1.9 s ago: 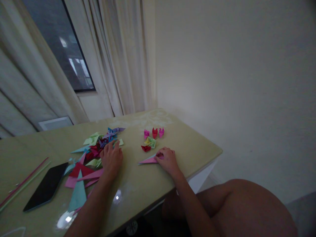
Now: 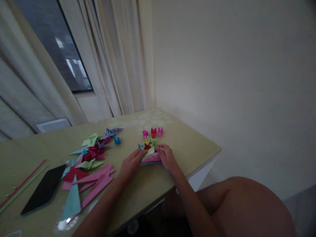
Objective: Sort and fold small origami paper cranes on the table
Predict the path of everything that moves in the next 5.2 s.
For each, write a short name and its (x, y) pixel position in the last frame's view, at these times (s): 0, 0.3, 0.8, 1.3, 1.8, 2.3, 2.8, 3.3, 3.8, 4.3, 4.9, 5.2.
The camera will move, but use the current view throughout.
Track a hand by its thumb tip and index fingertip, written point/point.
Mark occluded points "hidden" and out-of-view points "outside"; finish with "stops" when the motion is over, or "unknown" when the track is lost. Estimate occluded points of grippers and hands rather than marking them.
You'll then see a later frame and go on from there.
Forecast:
light green paper plane: (151, 151) (151, 158) stops
blue paper crane: (117, 140) (117, 140) (121, 143) (142, 143) (141, 142) (138, 136) stops
purple paper crane: hidden hidden hidden hidden hidden hidden (111, 144) (130, 144) (149, 160) (165, 134) stops
large light green paper crane: (90, 140) (90, 140) (90, 140) (90, 140) (90, 140) (90, 140) (90, 140) (90, 140) (90, 140) (90, 140) (118, 139) (125, 143)
left hand: (141, 157)/(147, 150) (147, 161)/(149, 150) (117, 143)/(118, 143) (129, 148)/(132, 143) (138, 139)/(138, 139) (119, 133)/(114, 127) (112, 147)/(114, 144) (131, 147)/(128, 134) (148, 162)/(150, 146) (115, 151)/(114, 145) (114, 144)/(112, 143) (117, 143)/(117, 141)
right hand: (157, 148)/(153, 153) (154, 153)/(155, 155) (156, 152)/(155, 146) (154, 153)/(154, 150) (154, 154)/(153, 149) (154, 155)/(153, 151) (153, 156)/(152, 152) (154, 150)/(153, 146) (149, 156)/(148, 152) (168, 134)/(168, 135) (171, 134)/(170, 132) (156, 141)/(154, 138)

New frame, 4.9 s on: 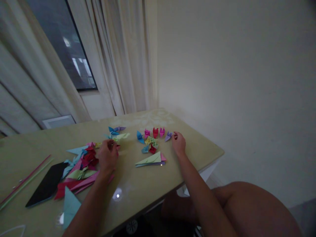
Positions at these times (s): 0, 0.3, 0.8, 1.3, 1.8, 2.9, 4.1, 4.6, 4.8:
large light green paper crane: (120, 138) (127, 141) (143, 139) (153, 120) (154, 124) stops
small magenta paper crane: hidden hidden hidden (121, 149) (137, 147) (161, 140) (140, 152) stops
purple paper crane: (101, 152) (101, 152) (101, 152) (101, 152) (101, 152) hidden (111, 148) (141, 149) (144, 149)
red paper crane: hidden hidden hidden hidden (112, 156) hidden (153, 149) (155, 147) (156, 147)
left hand: (115, 142)/(114, 141) (119, 141)/(119, 139) (129, 146)/(129, 146) (122, 150)/(120, 150) (138, 151)/(139, 149) (118, 153)/(119, 155) (108, 148)/(110, 146) (137, 147)/(137, 147) (138, 147)/(139, 146)
right hand: (172, 134)/(172, 133) (158, 140)/(156, 138) (140, 144)/(142, 128) (155, 114)/(158, 113) (152, 145)/(150, 138) (163, 141)/(161, 142) (147, 141)/(146, 139) (145, 147)/(143, 142) (146, 145)/(145, 145)

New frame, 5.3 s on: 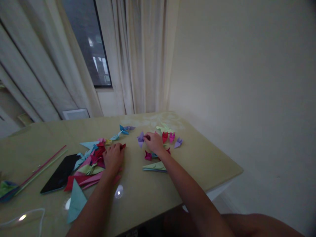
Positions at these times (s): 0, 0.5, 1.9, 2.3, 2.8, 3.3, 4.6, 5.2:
red paper crane: (122, 146) (143, 144) (173, 152) stops
red paper crane: hidden hidden (128, 147) (156, 157) (179, 146) (180, 151) stops
large magenta paper crane: hidden hidden hidden (117, 154) (133, 154) (149, 154) (170, 149) (181, 142)
red paper crane: hidden hidden hidden (121, 148) (121, 148) (121, 148) (121, 148) (127, 149)
left hand: (121, 148)/(121, 147) (140, 145)/(140, 145) (127, 147)/(128, 147) (152, 158)/(156, 159) (117, 151)/(117, 147) (147, 152)/(142, 140) (139, 149)/(140, 145) (128, 150)/(127, 149)
right hand: (145, 138)/(143, 138) (142, 145)/(141, 142) (175, 150)/(173, 150) (159, 159)/(156, 155) (180, 147)/(177, 146) (168, 151)/(165, 148) (175, 149)/(173, 148) (185, 143)/(183, 142)

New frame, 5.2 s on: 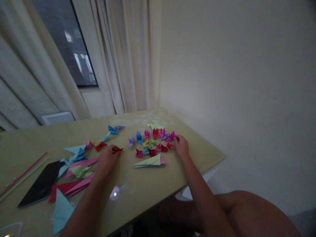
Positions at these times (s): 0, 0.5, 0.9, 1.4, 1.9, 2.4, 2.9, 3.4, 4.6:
red paper crane: (117, 149) (147, 151) (158, 144) (144, 154) stops
red paper crane: (100, 146) (100, 146) (100, 146) (109, 147) (127, 139) (126, 140) (123, 139) (149, 152) (168, 141)
pink paper plane: (81, 165) (81, 165) (81, 165) (81, 165) (81, 165) (81, 165) (81, 165) hidden (113, 148)
left hand: (119, 150)/(118, 150) (143, 153)/(141, 150) (122, 147)/(121, 142) (108, 149)/(106, 147) (119, 145)/(120, 140) (124, 149)/(129, 141) (120, 145)/(123, 140) (144, 153)/(146, 152) (119, 144)/(120, 144)
right hand: (175, 138)/(173, 137) (154, 151)/(152, 146) (161, 144)/(157, 143) (149, 154)/(148, 155) (149, 153)/(148, 151) (147, 154)/(148, 154) (148, 154)/(149, 154) (152, 152)/(149, 149) (172, 140)/(172, 140)

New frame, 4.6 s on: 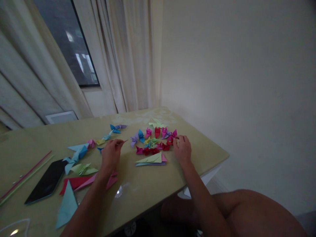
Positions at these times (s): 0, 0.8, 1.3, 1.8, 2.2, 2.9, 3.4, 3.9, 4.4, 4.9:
pink paper plane: (116, 146) (156, 151) (157, 158) (150, 160) stops
blue paper crane: (100, 149) (100, 149) (100, 149) (113, 146) (118, 144) (142, 146) stops
blue paper crane: (82, 151) (82, 151) (82, 151) (82, 151) (82, 151) (97, 148) (109, 145) (145, 153) (167, 134) (164, 139)
left hand: (122, 143)/(123, 143) (145, 147)/(142, 147) (147, 157)/(148, 157) (120, 145)/(119, 144) (121, 146)/(120, 143) (91, 148)/(88, 145) (110, 136)/(110, 137) (145, 148)/(146, 147) (97, 149)/(89, 148) (90, 154)/(93, 152)
right hand: (174, 138)/(174, 138) (159, 150)/(159, 151) (155, 151)/(160, 155) (156, 151)/(159, 151) (157, 150)/(159, 151) (158, 150)/(159, 151) (158, 150)/(158, 151) (147, 162)/(147, 156) (171, 139)/(168, 138) (169, 141)/(167, 141)

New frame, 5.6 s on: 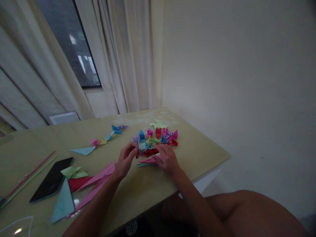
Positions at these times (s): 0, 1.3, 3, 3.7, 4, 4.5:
pale blue paper crane: (142, 146) (152, 153) (127, 140) stops
light blue paper plane: (84, 151) (84, 151) (108, 148) (154, 154) (159, 157) (156, 160)
long pink paper plane: (102, 174) (102, 174) (102, 174) (102, 174) (102, 174) (107, 169)
left hand: (138, 148)/(138, 151) (147, 150)/(146, 151) (111, 147)/(107, 151) (147, 155)/(151, 152) (153, 162)/(157, 152) (108, 172)/(102, 165)
right hand: (152, 155)/(152, 145) (154, 156)/(152, 149) (159, 149)/(157, 145) (161, 151)/(154, 150) (170, 145)/(163, 144) (167, 145)/(163, 144)

